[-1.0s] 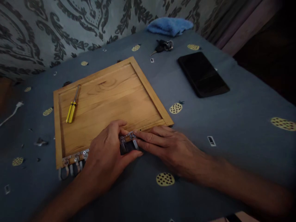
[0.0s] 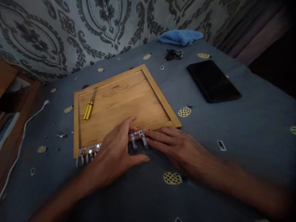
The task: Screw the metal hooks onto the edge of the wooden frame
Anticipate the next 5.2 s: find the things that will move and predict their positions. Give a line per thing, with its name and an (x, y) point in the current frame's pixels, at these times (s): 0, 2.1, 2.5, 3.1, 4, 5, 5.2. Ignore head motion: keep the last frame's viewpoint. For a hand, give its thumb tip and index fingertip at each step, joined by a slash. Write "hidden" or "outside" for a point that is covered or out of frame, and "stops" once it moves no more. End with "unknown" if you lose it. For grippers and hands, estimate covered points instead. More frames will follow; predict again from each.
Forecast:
metal strip of hooks: (100, 146) (114, 143) stops
left hand: (145, 157)/(137, 119) (55, 139)/(54, 132) (48, 135)/(49, 130) (66, 147)/(66, 151) (72, 146)/(76, 147) (76, 143)/(78, 145) (92, 139)/(94, 140)
right hand: (158, 148)/(142, 142) (159, 139)/(145, 136) unknown

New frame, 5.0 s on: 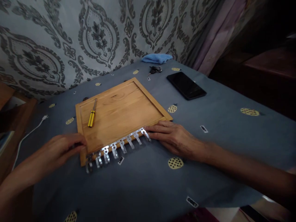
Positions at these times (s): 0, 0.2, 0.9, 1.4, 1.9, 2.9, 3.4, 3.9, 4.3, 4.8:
metal strip of hooks: (120, 142) (120, 142) (122, 146) (123, 146) (123, 145) (123, 147) (122, 147) (137, 135) (107, 149) (109, 149)
left hand: (85, 147)/(86, 150) (101, 140)/(101, 143) (133, 129)/(129, 135) (141, 125)/(138, 131) (143, 126)/(140, 131) (143, 127)/(140, 132) (144, 127)/(141, 132) (150, 143)/(143, 131) (151, 141)/(142, 133) (151, 140)/(142, 134)
right hand: (155, 137)/(143, 136) (156, 138)/(143, 137) (150, 142)/(144, 137) (150, 140)/(144, 137) (149, 140)/(144, 136) (149, 141)/(145, 137) (149, 141)/(145, 138) (151, 141)/(146, 139) (152, 141)/(146, 139) (160, 135)/(147, 134)

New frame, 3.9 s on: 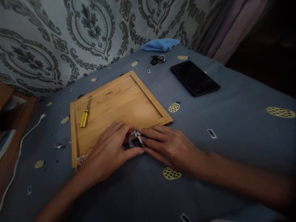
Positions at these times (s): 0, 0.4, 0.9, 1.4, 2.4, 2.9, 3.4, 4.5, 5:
metal strip of hooks: (131, 137) (98, 152) (98, 153) stops
right hand: (143, 146)/(140, 143) (145, 145)/(140, 142) (153, 141)/(139, 138) (139, 132)/(136, 132) (137, 131)/(137, 132) (137, 131)/(139, 133) (139, 132)/(138, 133) (139, 132)/(134, 131) (138, 133)/(135, 134)

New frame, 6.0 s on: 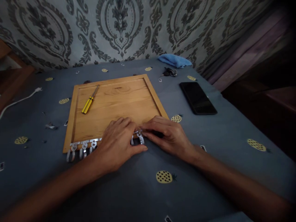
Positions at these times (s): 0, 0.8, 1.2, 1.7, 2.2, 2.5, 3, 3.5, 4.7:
right hand: (143, 132)/(140, 129) (145, 139)/(139, 138) (144, 139)/(139, 139) (145, 139)/(140, 139) (144, 135)/(141, 134) (142, 135)/(138, 134) (142, 131)/(142, 133) (141, 131)/(142, 133) (141, 134)/(136, 132)

